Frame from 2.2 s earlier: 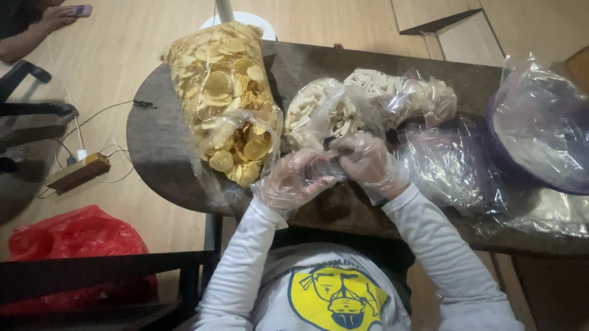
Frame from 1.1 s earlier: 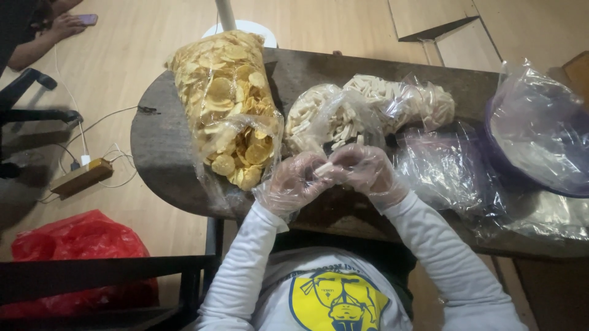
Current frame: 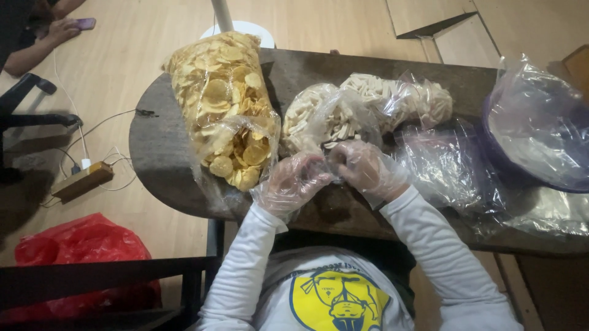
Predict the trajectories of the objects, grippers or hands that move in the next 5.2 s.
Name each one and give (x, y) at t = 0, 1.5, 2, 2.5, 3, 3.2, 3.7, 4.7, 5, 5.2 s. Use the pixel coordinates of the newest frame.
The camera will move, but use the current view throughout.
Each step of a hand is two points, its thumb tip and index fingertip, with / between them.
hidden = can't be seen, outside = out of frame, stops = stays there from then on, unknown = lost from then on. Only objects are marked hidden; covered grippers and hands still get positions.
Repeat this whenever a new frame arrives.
right hand: (331, 168)/(330, 160) (329, 162)/(325, 144) (327, 152)/(334, 141) (323, 178)/(321, 169) (328, 157)/(328, 142) (336, 168)/(324, 153) (333, 155)/(337, 148) (326, 162)/(328, 159) (327, 154)/(332, 142) (331, 159)/(332, 142)

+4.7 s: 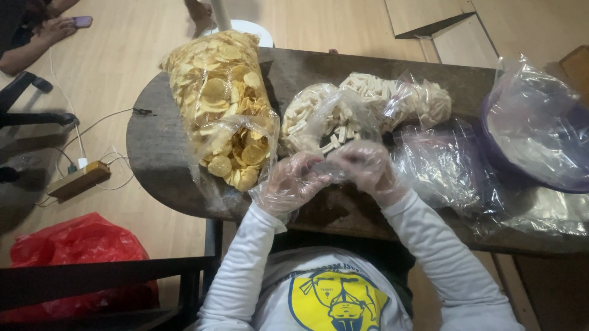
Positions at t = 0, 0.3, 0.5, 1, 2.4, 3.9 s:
left hand: (329, 171)/(321, 159) (332, 173)/(321, 159) (330, 172)/(321, 161) (335, 174)/(323, 161) (335, 177)/(321, 159) (339, 176)/(327, 160)
right hand: (326, 161)/(328, 158) (327, 153)/(331, 141) (331, 158)/(332, 141) (328, 161)/(328, 146) (327, 160)/(336, 150) (331, 158)/(338, 157)

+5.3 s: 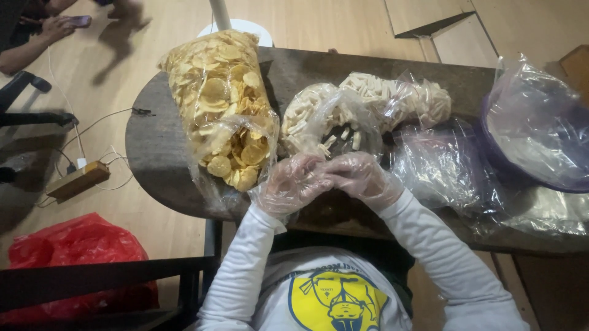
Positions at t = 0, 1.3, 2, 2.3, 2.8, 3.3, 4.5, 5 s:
small clear plastic bag: (319, 173) (327, 165) (324, 168) (323, 169) (327, 161) (328, 164) (347, 198) (326, 195)
left hand: (332, 181)/(322, 159) (337, 179)/(328, 148) (336, 184)/(328, 146) (320, 172)/(318, 154) (317, 172)/(313, 155) (311, 167)/(306, 155) (364, 199)/(368, 165) (346, 204)/(342, 185)
right hand: (320, 177)/(319, 168) (355, 159)/(349, 152) (353, 164)/(348, 157) (350, 161)/(348, 156) (356, 156)/(346, 147) (362, 154)/(352, 146) (351, 183)/(348, 186) (371, 164)/(343, 187)

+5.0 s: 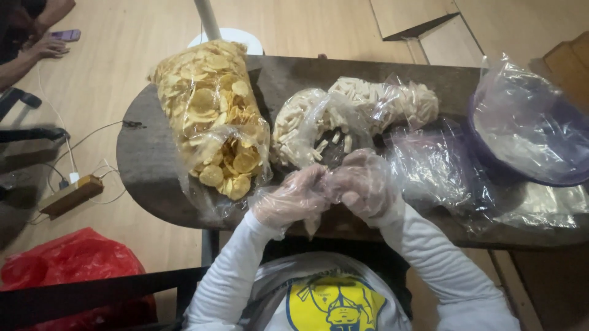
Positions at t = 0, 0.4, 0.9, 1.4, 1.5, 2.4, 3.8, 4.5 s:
small clear plastic bag: (318, 200) (311, 204) (300, 195) (299, 192) (308, 173) (307, 175) (308, 178) (300, 176)
left hand: (338, 208)/(333, 189) (325, 190)/(352, 164) (318, 186)/(321, 164) (324, 185)/(318, 161) (328, 181)/(312, 157) (326, 175)/(311, 160) (311, 182)/(315, 169) (321, 180)/(301, 156)
right hand: (361, 167)/(334, 192) (343, 170)/(321, 176) (310, 167)/(312, 145) (319, 148)/(328, 145) (329, 147)/(340, 143) (339, 143)/(338, 132) (323, 168)/(319, 165) (316, 168)/(315, 159)

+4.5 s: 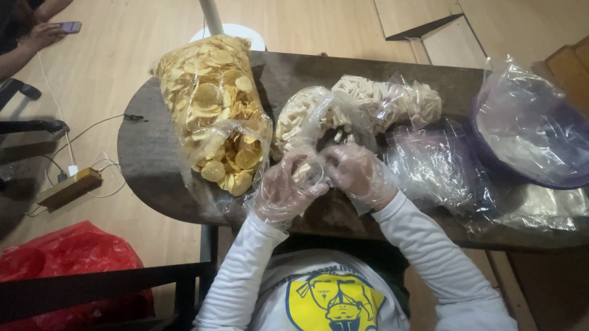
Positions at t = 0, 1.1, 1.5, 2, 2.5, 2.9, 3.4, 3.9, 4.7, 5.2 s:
left hand: (328, 178)/(308, 153) (329, 184)/(314, 160) (332, 194)/(324, 170) (332, 200)/(322, 170) (329, 196)/(313, 169) (323, 194)/(316, 172) (318, 190)/(321, 180) (327, 194)/(314, 166) (332, 190)/(318, 169) (338, 187)/(324, 166)
right hand: (320, 166)/(319, 157) (313, 179)/(317, 168) (322, 189)/(315, 181) (327, 195)/(324, 191) (338, 143)/(341, 140) (343, 148)/(354, 142) (334, 166)/(343, 162) (334, 168)/(326, 157) (322, 174)/(326, 153) (348, 170)/(328, 162)

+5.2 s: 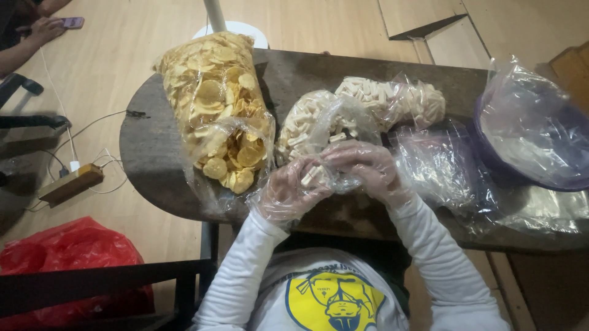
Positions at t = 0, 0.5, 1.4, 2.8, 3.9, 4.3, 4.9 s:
small clear plastic bag: (314, 176) (314, 173) (317, 178) (328, 171) (328, 178) (329, 174) (312, 183)
left hand: (340, 186)/(326, 164) (339, 185)/(318, 162) (340, 179)/(321, 156) (327, 189)/(319, 163) (328, 190)/(319, 153) (349, 182)/(323, 162) (328, 169)/(304, 152)
right hand: (351, 168)/(331, 160) (335, 162)/(330, 146) (343, 176)/(332, 166) (382, 179)/(369, 144) (366, 177)/(355, 152) (340, 185)/(338, 174) (322, 175)/(314, 165)

